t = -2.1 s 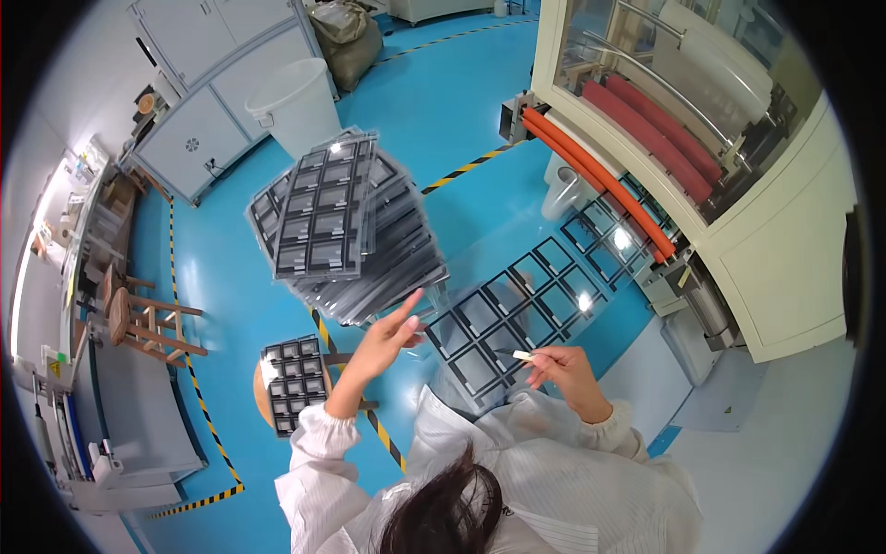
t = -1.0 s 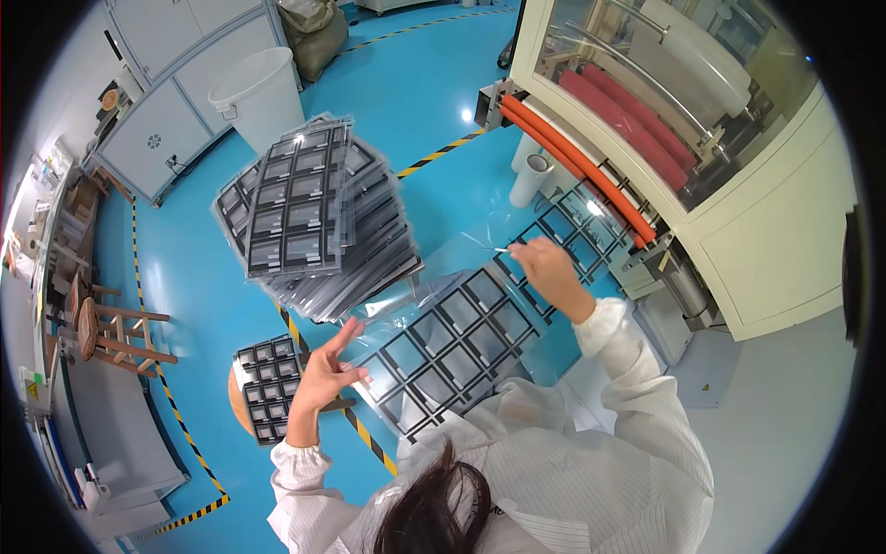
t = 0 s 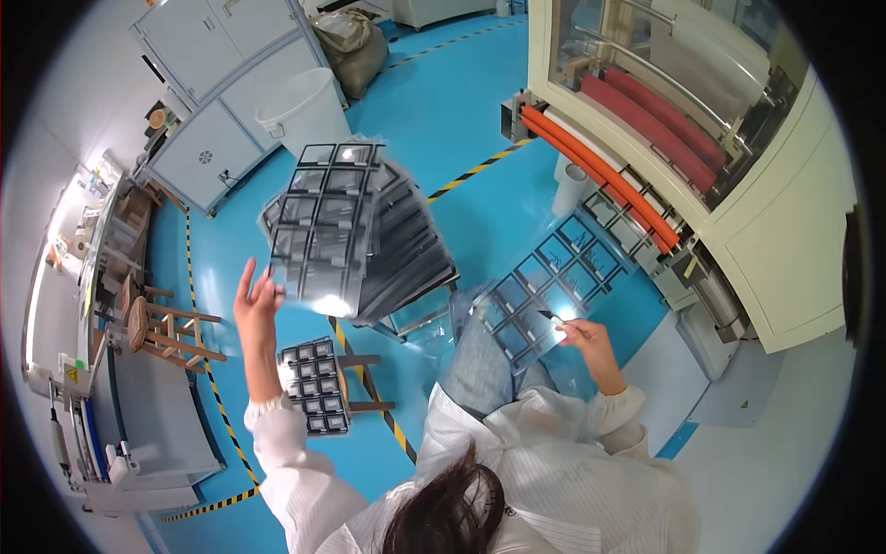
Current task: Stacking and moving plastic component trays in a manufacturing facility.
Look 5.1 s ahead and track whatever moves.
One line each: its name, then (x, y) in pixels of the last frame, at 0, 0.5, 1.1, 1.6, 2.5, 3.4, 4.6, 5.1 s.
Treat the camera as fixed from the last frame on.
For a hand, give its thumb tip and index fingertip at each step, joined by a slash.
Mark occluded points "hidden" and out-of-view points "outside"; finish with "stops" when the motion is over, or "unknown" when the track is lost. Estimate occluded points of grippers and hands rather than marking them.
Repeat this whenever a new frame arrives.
small white-handled knife: (555, 320) (536, 332) (417, 334) (516, 262) (556, 320) (445, 327) (514, 262) (485, 315)
clear sheet with black grid: (551, 291) (519, 307) (492, 336) (462, 354) (329, 214) stops
clear sheet with black grid: (619, 222) (619, 222) (619, 222) (619, 222) (563, 283) (496, 323) (444, 363) (414, 384)
left hand: (270, 282)/(253, 261) (422, 318)/(423, 296) (411, 358)/(403, 318) (375, 371)/(361, 329) (269, 272)/(252, 251) (426, 344)/(408, 307) (363, 385)/(353, 353) (333, 398)/(324, 366)
right hand: (566, 330)/(557, 331) (551, 339)/(540, 343) (442, 337)/(427, 328) (534, 274)/(527, 263) (561, 329)/(554, 329) (469, 327)/(459, 320) (527, 268)/(519, 261) (497, 330)/(489, 316)

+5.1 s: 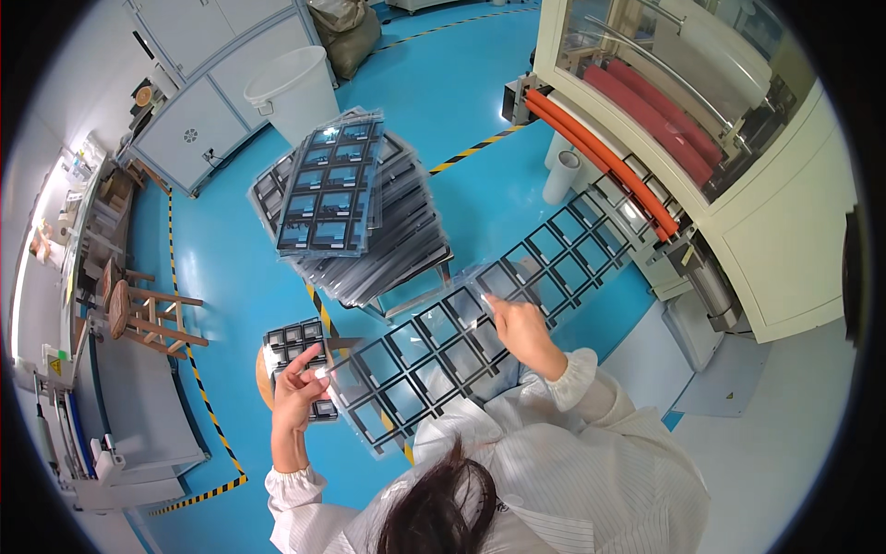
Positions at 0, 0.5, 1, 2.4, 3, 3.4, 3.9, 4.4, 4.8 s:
small white-handled knife: (487, 295) (553, 329) (525, 328) (492, 277) (560, 314) (544, 306) (480, 315) (454, 282) (502, 262)
clear sheet with black grid: (415, 367) (328, 231) (333, 189) (333, 189) hidden hidden hidden hidden hidden
clear sheet with black grid: (554, 263) (543, 285) (509, 302) (434, 357) (345, 214) (334, 189) stops
clear sheet with black grid: hidden (620, 216) (620, 216) (620, 216) (550, 276) (525, 289) (484, 314) (449, 336) (443, 348)
left hand: (328, 382)/(318, 348) (248, 308)/(229, 282) (401, 310)/(389, 274) (356, 375)/(357, 329) (274, 268)/(256, 234) (364, 281)/(355, 245) (415, 330)/(417, 290) (387, 353)/(384, 306) (359, 365)/(351, 319)
right hand: (499, 311)/(491, 297) (564, 333)/(557, 330) (540, 335)/(528, 335) (503, 289)/(495, 273) (567, 322)/(562, 320) (557, 320)/(547, 321) (503, 317)/(495, 315) (483, 290)/(469, 277) (514, 272)/(509, 261)

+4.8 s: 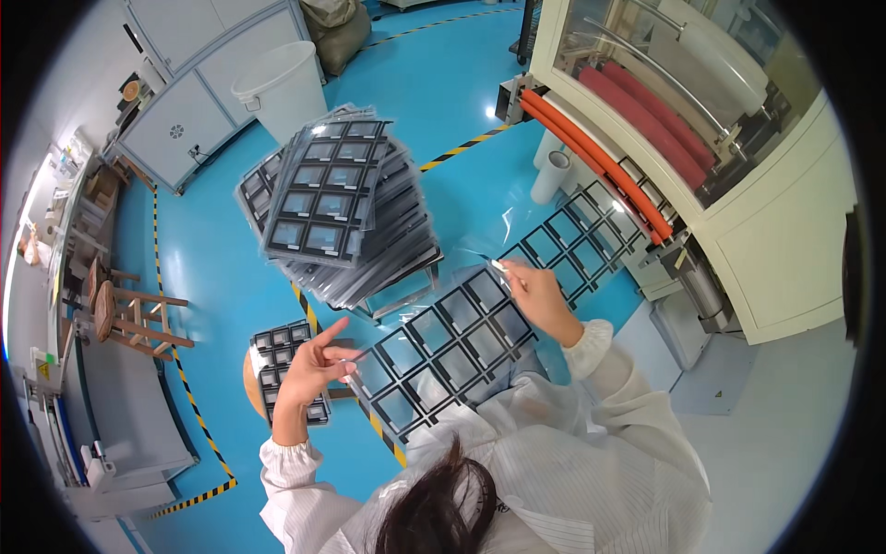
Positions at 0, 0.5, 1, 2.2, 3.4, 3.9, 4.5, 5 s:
small white-handled knife: (497, 265) (546, 364) (539, 311) (515, 239) (604, 333) (569, 349) (549, 353) (531, 356)
clear sheet with black grid: (440, 353) (387, 366) (337, 191) (331, 188) hidden hidden hidden hidden
clear sheet with black grid: (568, 249) (568, 249) (543, 289) (507, 298) (359, 174) (326, 190) stops
stack of small-celled black grid sheets: (285, 371) (285, 371) (285, 371) (285, 371) (285, 371) (285, 371) (289, 377) (230, 362)
left hand: (352, 370)/(343, 322) (287, 385)/(269, 339) (274, 242)/(254, 215) (437, 313)/(437, 269) (284, 237)/(263, 204) (245, 399)/(229, 409) (303, 419)/(311, 412) (253, 415)/(251, 402)
right hand: (509, 275)/(503, 263) (563, 366)/(560, 370) (552, 319)/(544, 319) (538, 244)/(523, 234) (620, 337)/(611, 334) (585, 347)/(577, 346) unknown

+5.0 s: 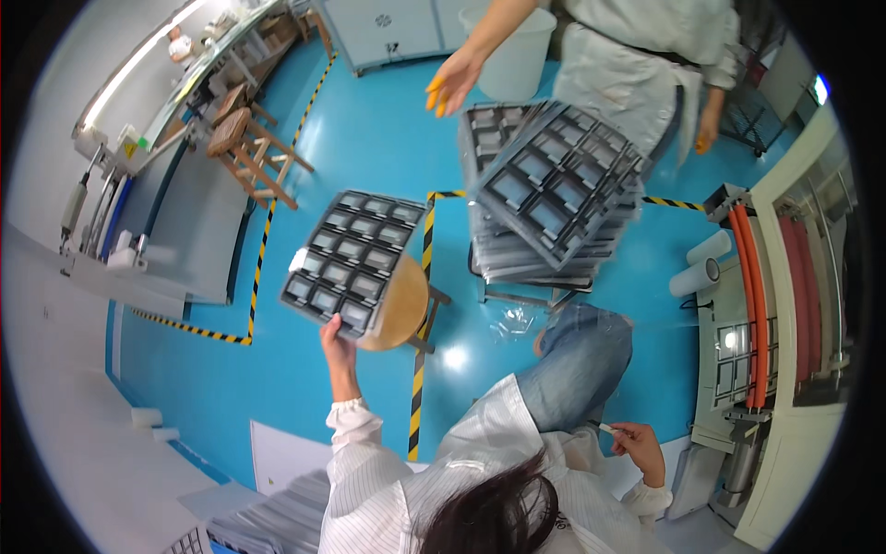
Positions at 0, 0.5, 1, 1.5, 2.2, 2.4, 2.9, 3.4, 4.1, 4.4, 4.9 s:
small white-handled knife: (605, 428) (606, 435) (622, 442) (635, 397) (653, 302) (633, 253) (662, 290) (669, 361) (670, 381) (661, 377) (599, 407)
stack of small-celled black grid sheets: (353, 262) (345, 132) (670, 22) hidden hidden hidden hidden hidden hidden hidden hidden
bundle of clear black-grid sheets: (558, 184) (558, 184) (558, 184) (558, 184) (565, 204) (557, 207) (629, 284) (634, 317) (636, 354) (638, 351) (414, 337)
left hand: (335, 318)/(340, 304) (288, 234)/(298, 217) (531, 154)/(530, 117) (491, 247)/(495, 250) (525, 259)/(532, 249) (502, 244)/(501, 231) (560, 328)/(544, 262) (562, 307)/(547, 287) (570, 370)/(561, 295) (551, 361)/(550, 315) (339, 379)/(329, 349)
right hand: (616, 433)/(610, 429) (614, 444)/(606, 442) (623, 455)/(615, 455) (637, 408)/(631, 408) (655, 303)/(647, 298) (632, 262)/(624, 251) (655, 297)/(645, 280) (663, 372)/(658, 358) (662, 389)/(660, 376) (656, 387)/(651, 376) (596, 415)/(585, 412)

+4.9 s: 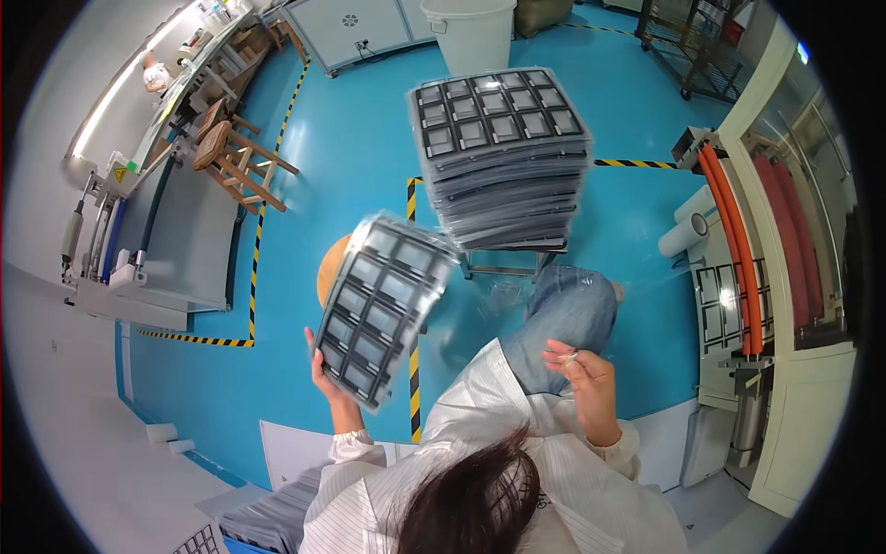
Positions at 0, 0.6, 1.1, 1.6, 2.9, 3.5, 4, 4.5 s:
small white-handled knife: (569, 356) (600, 340) (591, 334) (653, 391) (661, 272) (684, 274) (682, 389) (671, 348)
bundle of clear black-grid sheets: (383, 305) (359, 272) (367, 262) (376, 272) stops
clear sheet with black grid: (725, 305) (725, 305) (725, 305) (725, 305) (632, 323) (608, 325) (547, 215) (513, 125)
clear sheet with black grid: hidden hidden hidden hidden (756, 307) (756, 307) (756, 307) (728, 318)
left hand: (320, 352)/(311, 327) (326, 304)/(319, 297) (364, 296)/(360, 290) (631, 278)/(637, 257) (575, 301)/(585, 258) (536, 300)/(540, 257) (455, 228)/(445, 201) (436, 133)/(432, 104)
right hand: (566, 365)/(555, 362) (600, 346)/(594, 340) (592, 345)/(585, 342) (648, 394)/(642, 389) (670, 286)/(666, 270) (690, 289)/(689, 278) (679, 398)/(675, 395) (676, 362)/(667, 356)

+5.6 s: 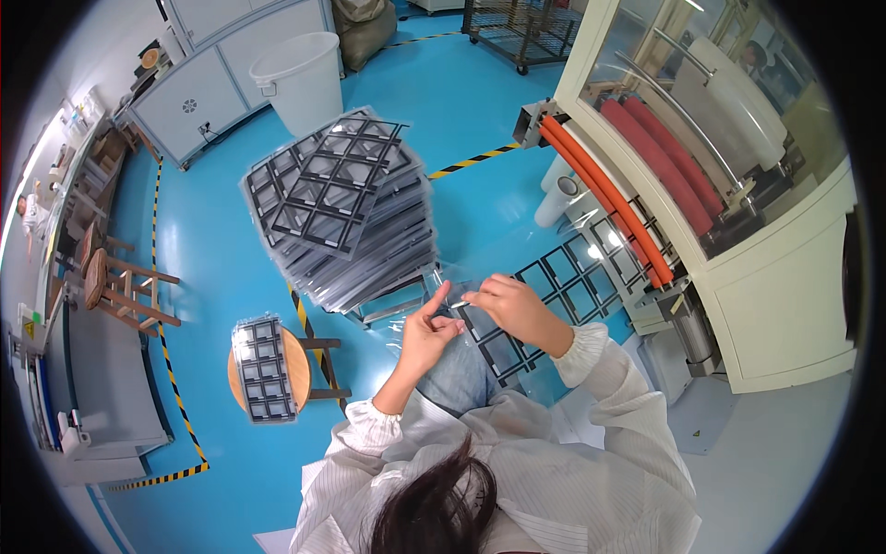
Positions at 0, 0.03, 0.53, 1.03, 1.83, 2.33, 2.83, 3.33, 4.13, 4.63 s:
small white-handled knife: (461, 303) (459, 305) (579, 232) (545, 265) (576, 307) (559, 327) (537, 311) (476, 292) (529, 289) (581, 313)
clear sheet with black grid: (537, 305) (538, 305) (512, 325) (476, 341) (317, 179) (330, 184) (330, 184) (330, 184) (330, 184) hidden
clear sheet with black grid: hidden hidden (607, 262) (607, 262) (576, 282) (563, 292) (532, 313) (496, 331) (469, 359) (348, 207)
clear sheet with black grid: hidden hidden hidden hidden hidden hidden (635, 258) (635, 258) (635, 258) (602, 296)
left hand: (459, 325)/(447, 285) (457, 326)/(445, 286) (420, 342)/(405, 299) (383, 346)/(379, 316) (241, 223)/(232, 206) (387, 270)/(380, 240) (457, 316)/(459, 282) (425, 338)/(424, 297) (374, 360)/(363, 317) (270, 248)/(251, 223)
right hand: (483, 306)/(471, 297) (479, 309)/(466, 299) (593, 243)/(590, 231) (555, 280)/(551, 267) (584, 320)/(575, 316) (572, 337)/(559, 335) (556, 318)/(546, 311) (502, 302)/(486, 289) (537, 313)/(536, 297) (587, 321)/(577, 319)

